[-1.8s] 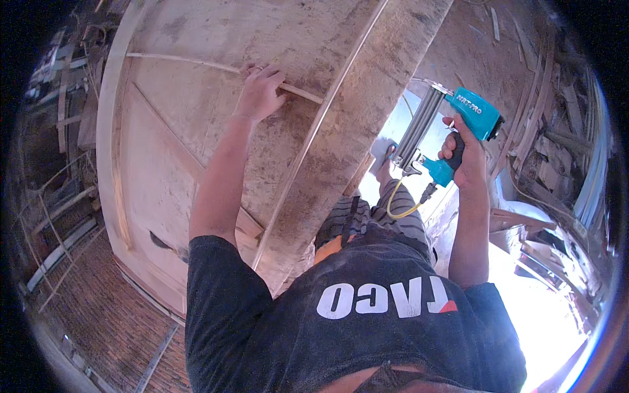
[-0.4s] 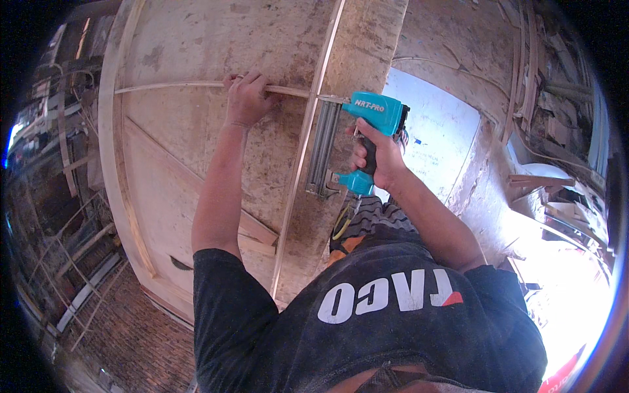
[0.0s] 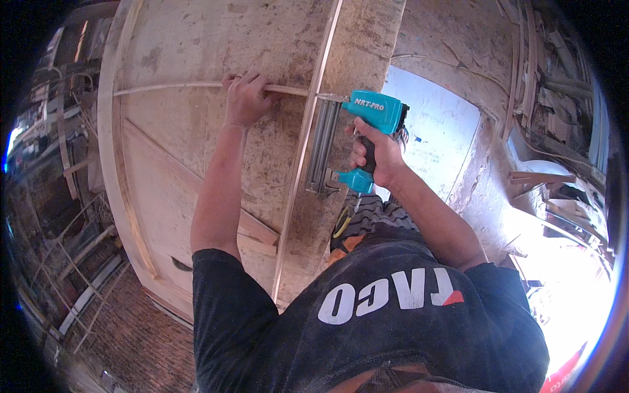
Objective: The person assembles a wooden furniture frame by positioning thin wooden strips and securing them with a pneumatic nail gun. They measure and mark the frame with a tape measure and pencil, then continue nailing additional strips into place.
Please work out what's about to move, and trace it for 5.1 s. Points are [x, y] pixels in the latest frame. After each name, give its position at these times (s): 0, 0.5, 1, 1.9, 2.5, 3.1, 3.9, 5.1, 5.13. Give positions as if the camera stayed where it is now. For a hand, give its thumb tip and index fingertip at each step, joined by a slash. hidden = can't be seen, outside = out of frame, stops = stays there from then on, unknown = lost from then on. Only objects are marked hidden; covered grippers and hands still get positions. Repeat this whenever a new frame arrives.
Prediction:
teal pneumatic nail gun: [360, 134] [360, 136] [360, 133] [358, 132] [358, 133] [383, 133] [440, 194] [391, 272] [390, 272]
thin wooden strip: [192, 180] [192, 180] [192, 180] [192, 180] [192, 180] [192, 180] [206, 199] [207, 247] [207, 249]
yellow air hose: [340, 227] [339, 226] [342, 225] [344, 223] [344, 224] [357, 228] [389, 257] [347, 304] [346, 304]
left hand: [270, 91]/[268, 84] [277, 94]/[267, 85] [274, 94]/[265, 85] [271, 95]/[264, 86] [275, 93]/[264, 86] [268, 95]/[252, 68] [229, 187]/[209, 188] [234, 229]/[218, 227] [232, 229]/[217, 228]
right hand: [358, 120]/[349, 133] [357, 121]/[349, 134] [356, 122]/[351, 136] [354, 119]/[350, 134] [356, 120]/[350, 134] [384, 116]/[374, 127] [450, 182]/[436, 182] [398, 268]/[390, 264] [397, 268]/[388, 264]

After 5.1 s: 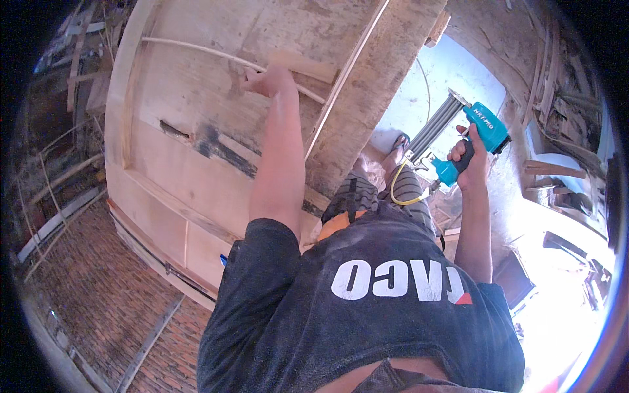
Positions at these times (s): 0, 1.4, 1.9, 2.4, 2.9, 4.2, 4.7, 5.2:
teal pneumatic nail gun: [462, 138] [370, 143] [365, 146] stops
left hand: [270, 65]/[248, 68] [308, 95]/[298, 80] [306, 95]/[299, 82] [306, 95]/[297, 82] [308, 94]/[296, 82] [290, 89]/[290, 79] stops
right hand: [473, 126]/[459, 129] [376, 131]/[366, 137] [367, 134]/[355, 142] [367, 134]/[356, 142] [367, 133]/[355, 142] [364, 130]/[354, 142] stops

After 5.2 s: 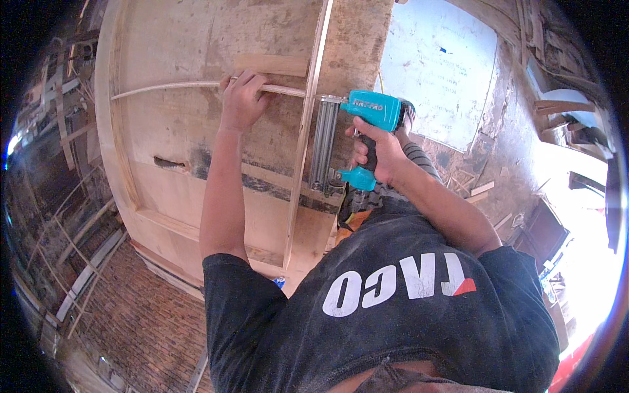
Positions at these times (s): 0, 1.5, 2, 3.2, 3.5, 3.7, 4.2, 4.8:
teal pneumatic nail gun: [360, 133] [462, 78] [581, 93] hidden hidden hidden hidden hidden
thin wooden strip: [208, 84] [195, 83] hidden hidden hidden hidden hidden hidden
yellow air hose: hidden [428, 170] [504, 102] hidden hidden hidden hidden hidden
left hand: [265, 93]/[266, 83] [268, 96]/[269, 75] [314, 54]/[306, 45] unknown
right hand: [356, 119]/[351, 134] [456, 67]/[454, 70] [585, 89]/[583, 87] unknown

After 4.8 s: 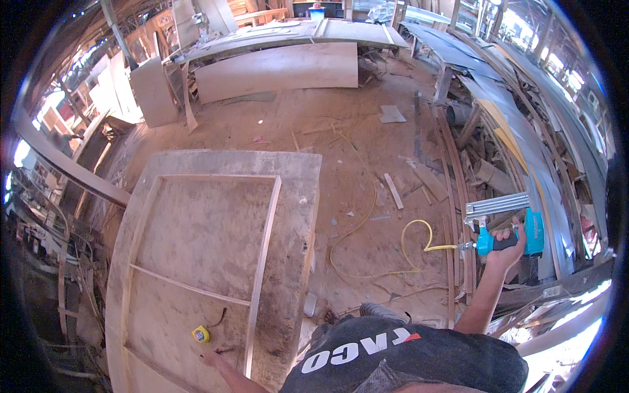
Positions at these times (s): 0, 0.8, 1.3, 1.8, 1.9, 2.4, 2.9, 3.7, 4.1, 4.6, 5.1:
teal pneumatic nail gun: [506, 230] [504, 221] [458, 159] [428, 159] [432, 169] [375, 118] [332, 88] [244, 88] [206, 93] [202, 94] [181, 94]
yellow tape measure: [200, 335] [218, 273] [235, 225] [302, 126] [309, 113] [299, 113] [262, 111] [193, 127] [171, 135] [159, 113] [168, 109]
black pencil: [225, 351] [224, 275] [229, 215] [268, 150] [274, 142] [294, 114] [258, 115] [191, 132] hidden hidden hidden
yellow air hose: [413, 226] [422, 232] [442, 237] [364, 169] [367, 167] [350, 153] hidden hidden hidden [243, 148] [219, 146]
left hand: [202, 338]/[196, 347] [183, 324]/[185, 330] [218, 226]/[219, 228] [294, 122]/[297, 126] [301, 111]/[304, 114] [298, 106]/[299, 112] [260, 106]/[261, 109] [189, 120]/[190, 124] [169, 128]/[170, 131] [158, 113]/[160, 115] [170, 105]/[172, 109]
right hand: [522, 225]/[515, 217] [513, 218]/[509, 212] [455, 166]/[457, 167] [432, 173]/[434, 169] [434, 180]/[436, 176] [387, 131]/[389, 129] [340, 98]/[339, 96] [255, 104]/[255, 102] [214, 100]/[218, 96] [202, 105]/[209, 105] [186, 102]/[189, 102]

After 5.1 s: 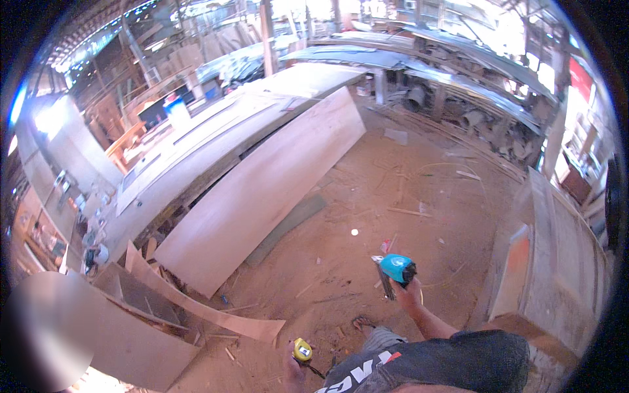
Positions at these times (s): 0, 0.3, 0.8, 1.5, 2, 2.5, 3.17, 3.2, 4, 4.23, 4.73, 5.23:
teal pneumatic nail gun: [395, 271] [436, 317] [459, 373] [491, 352] stops
yellow tape measure: [302, 350] [285, 347] [291, 339] [331, 356] [351, 382] [349, 378] outside outside outside outside hidden hidden
black pencil: hidden hidden hidden hidden hidden [365, 374] outside outside outside outside outside outside
yellow air hose: [419, 278] [413, 300] [397, 344] [424, 276] [411, 304] stops
left hand: [288, 342]/[302, 339] [274, 334]/[287, 338] [289, 326]/[300, 334] [321, 348]/[331, 350] [356, 385]/[386, 358] [355, 378]/[372, 366] [397, 392]/outside outside outside outside outside outside
right hand: [392, 278]/[397, 271] [427, 317]/[431, 315] [468, 365]/[463, 366] [491, 354]/[490, 350] [367, 377]/[365, 372] [376, 375]/[377, 375] outside outside outside outside outside outside

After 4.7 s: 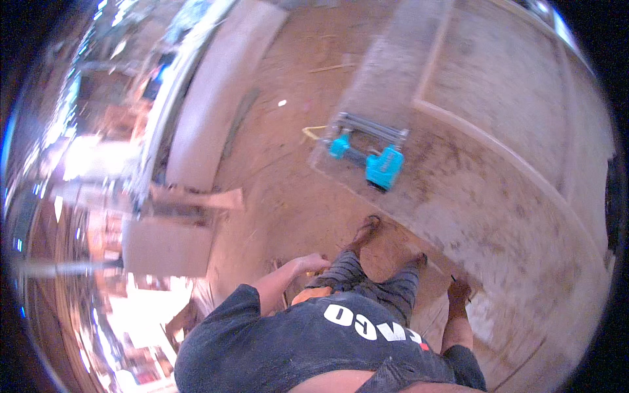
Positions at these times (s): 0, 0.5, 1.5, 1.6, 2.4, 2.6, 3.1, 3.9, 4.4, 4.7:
yellow tape measure: hidden hidden hidden hidden [297, 208] [281, 201] [235, 242] [189, 265] [142, 243] [134, 227]
black pencil: [453, 279] [457, 267] [311, 194] [307, 193] [300, 186] [273, 190] [223, 197] [178, 204] [172, 209] [176, 206]
small brown plywood panel: [432, 257] [438, 247] [318, 200] [319, 200] [292, 195] [289, 199] [266, 199] [190, 212] [179, 211] [182, 209]
wide pale plywood sheet: [167, 248] [167, 248] [167, 248] [167, 248] [167, 248] [167, 248] [167, 248] [167, 248] [167, 248] [168, 233]
left hand: [334, 261]/[332, 262] [334, 290]/[329, 286] [296, 232]/[303, 234] [297, 231]/[304, 233] [291, 195]/[300, 201] [273, 185]/[283, 190] [232, 231]/[237, 231] [189, 263]/[188, 265] [142, 241]/[137, 241] [134, 228]/[127, 226]
right hand: [455, 285]/[462, 279] [457, 272]/[460, 269] [314, 198]/[322, 195] [309, 195]/[317, 192] [287, 198]/[299, 198] [294, 212]/[302, 202] [267, 195]/[272, 186] [178, 209]/[181, 202] [171, 213]/[173, 208] [175, 209]/[177, 204]

